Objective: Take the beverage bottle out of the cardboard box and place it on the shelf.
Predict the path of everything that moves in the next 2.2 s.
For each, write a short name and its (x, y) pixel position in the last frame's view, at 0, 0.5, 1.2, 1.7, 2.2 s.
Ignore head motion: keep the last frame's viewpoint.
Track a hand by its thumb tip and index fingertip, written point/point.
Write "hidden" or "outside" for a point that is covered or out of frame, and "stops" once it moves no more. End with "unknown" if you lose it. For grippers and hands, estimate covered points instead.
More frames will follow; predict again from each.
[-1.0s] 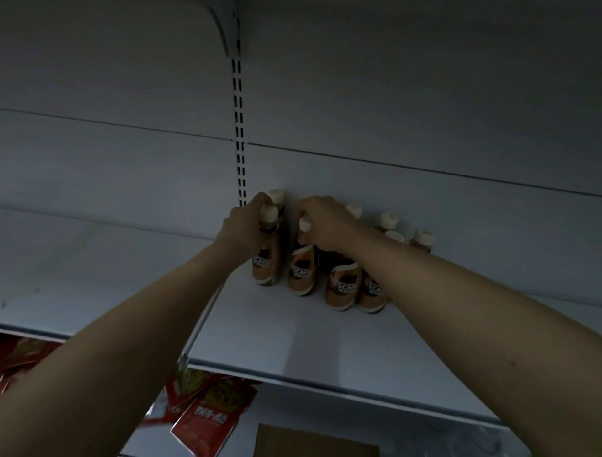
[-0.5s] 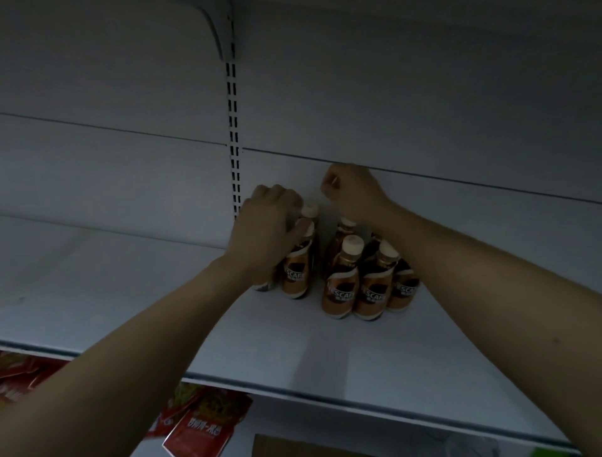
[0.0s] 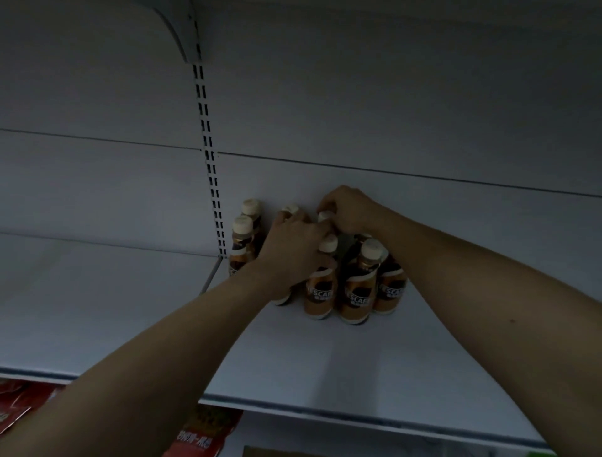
Nescafe coffee bottle: (321, 281) (314, 287) (318, 293) stops
Nescafe coffee bottle: (359, 284) (359, 284) (345, 279) stops
Nescafe coffee bottle: (390, 283) (390, 283) (390, 283) (376, 269) (375, 268)
Nescafe coffee bottle: (356, 247) (356, 247) (357, 226) stops
left hand: (335, 258)/(331, 226) (372, 253)/(359, 224) (361, 253)/(358, 230) (359, 253)/(355, 225) (360, 250)/(355, 226)
right hand: (326, 218)/(319, 213) (344, 203)/(342, 201) (356, 210)/(360, 215) (372, 264)/(383, 241) (368, 264)/(383, 242)

